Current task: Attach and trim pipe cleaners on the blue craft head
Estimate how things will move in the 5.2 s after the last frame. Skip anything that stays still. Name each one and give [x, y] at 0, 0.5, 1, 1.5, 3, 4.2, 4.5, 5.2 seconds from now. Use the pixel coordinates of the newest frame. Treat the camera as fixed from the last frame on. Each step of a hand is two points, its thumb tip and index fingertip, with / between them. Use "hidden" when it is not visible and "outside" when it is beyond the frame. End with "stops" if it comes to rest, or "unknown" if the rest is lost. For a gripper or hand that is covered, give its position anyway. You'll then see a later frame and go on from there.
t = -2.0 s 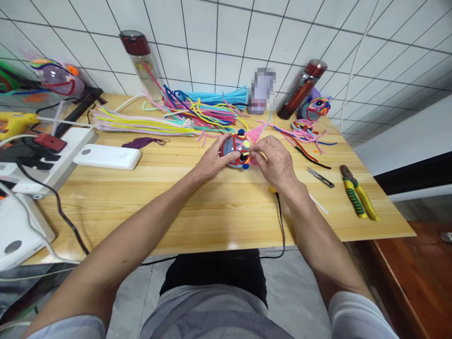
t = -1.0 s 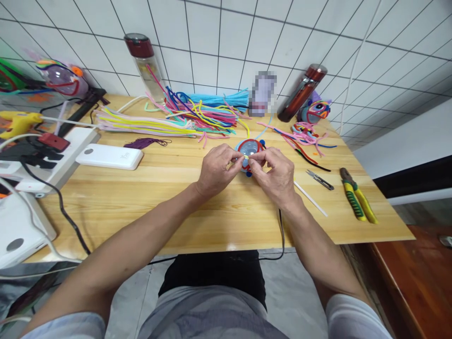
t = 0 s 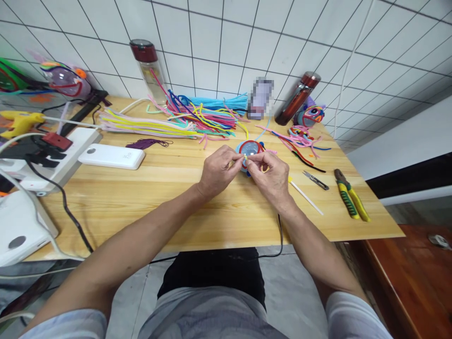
short pale yellow pipe cleaner: [245, 159] [249, 165] [262, 176] [266, 166] [246, 157] [247, 161] [248, 166] [250, 170]
left hand: [242, 158]/[242, 161] [245, 162]/[246, 166] [247, 174]/[252, 164] [255, 163]/[265, 155] [239, 156]/[245, 147] [246, 165]/[249, 158] [245, 165]/[246, 164] [248, 169]/[247, 171]
right hand: [247, 160]/[247, 162] [247, 170]/[250, 171] [261, 178]/[263, 182] [268, 171]/[268, 173] [252, 161]/[249, 161] [254, 165]/[251, 166] [253, 167]/[251, 169] [256, 171]/[253, 173]

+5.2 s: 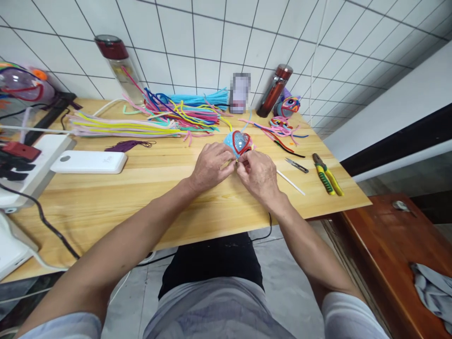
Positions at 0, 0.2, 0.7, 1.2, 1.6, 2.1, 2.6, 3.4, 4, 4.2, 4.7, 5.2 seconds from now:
short pale yellow pipe cleaner: [236, 161] [240, 162] [243, 148] [253, 132] [271, 109] [277, 121] [278, 137] [277, 141] [278, 143] [278, 144] [283, 145] [281, 152]
yellow and green pliers: [325, 174] [325, 174] [321, 168] [348, 160] [292, 158] [284, 155] [281, 157] [279, 157] [280, 160] [282, 160] [287, 165] [288, 169]
left hand: [233, 160]/[233, 162] [236, 163]/[236, 165] [238, 154]/[234, 156] [246, 140]/[240, 144] [262, 121]/[256, 127] [266, 135]/[265, 139] [269, 145]/[262, 148] [267, 149]/[261, 151] [266, 152]/[263, 153] [268, 152]/[264, 154] [274, 157]/[269, 159] [273, 161]/[268, 164]
right hand: [241, 162]/[239, 164] [243, 162]/[240, 165] [315, 175]/[331, 174] [351, 162]/[336, 169] [278, 177]/[267, 179] [271, 173]/[270, 170] [269, 176]/[267, 172] [267, 176]/[266, 177] [269, 177]/[268, 179] [270, 178]/[269, 177] [276, 181]/[275, 180] [280, 182]/[276, 176]

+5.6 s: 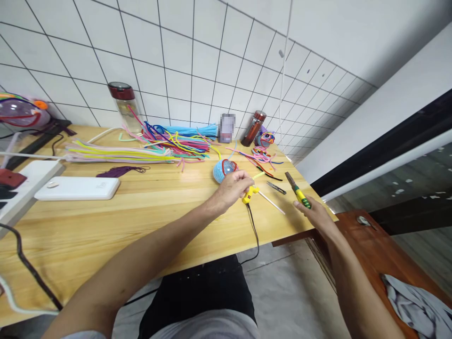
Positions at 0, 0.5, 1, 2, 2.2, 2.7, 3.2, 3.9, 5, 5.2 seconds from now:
short pale yellow pipe cleaner: [258, 176] [258, 179] [259, 187] [264, 199] [264, 204] [256, 187] [252, 182] [244, 174] stops
yellow and green pliers: [298, 191] [304, 191] [307, 197] stops
left hand: [253, 182]/[249, 186] [251, 185]/[249, 188] [254, 188]/[252, 192] [263, 205]/[259, 207] [266, 209]/[262, 212] [255, 190]/[253, 189] [250, 188]/[248, 191] [242, 172]/[240, 176] stops
right hand: [292, 200]/[294, 202] [292, 190]/[295, 190] [261, 184]/[261, 185] [269, 200]/[270, 203] [282, 181]/[283, 186] [285, 174]/[282, 175] [257, 181]/[250, 179] [247, 168]/[243, 171] [253, 168]/[252, 172] [249, 171]/[248, 174]

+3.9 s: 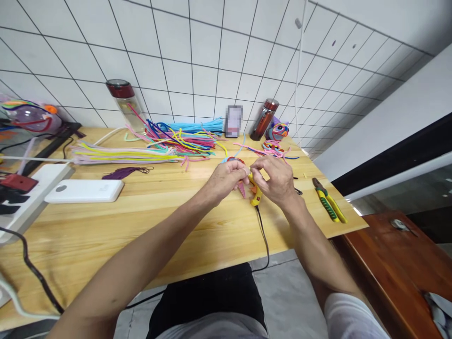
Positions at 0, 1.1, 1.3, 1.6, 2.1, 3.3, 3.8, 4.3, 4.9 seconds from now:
blue craft head with pink ears: [233, 164] [233, 164] [233, 164] [233, 164] [233, 164] [232, 172] [224, 176] [221, 168] [216, 177]
short pale yellow pipe cleaner: [250, 175] [254, 172] [252, 172] [253, 172] [252, 174] [250, 172] [245, 175] [242, 176] [234, 182]
left hand: [248, 173]/[246, 178] [251, 173]/[248, 170] [250, 174]/[249, 174] [248, 173]/[249, 175] [248, 176]/[250, 177] [237, 174]/[228, 160] [226, 188]/[222, 162] [229, 180]/[209, 160] [222, 183]/[204, 167]
right hand: [254, 168]/[250, 171] [262, 168]/[260, 172] [257, 171]/[256, 175] [263, 167]/[258, 174] [251, 173]/[254, 178] [252, 166]/[255, 171] [245, 175]/[248, 178] [242, 177]/[244, 181] [232, 184]/[236, 185]

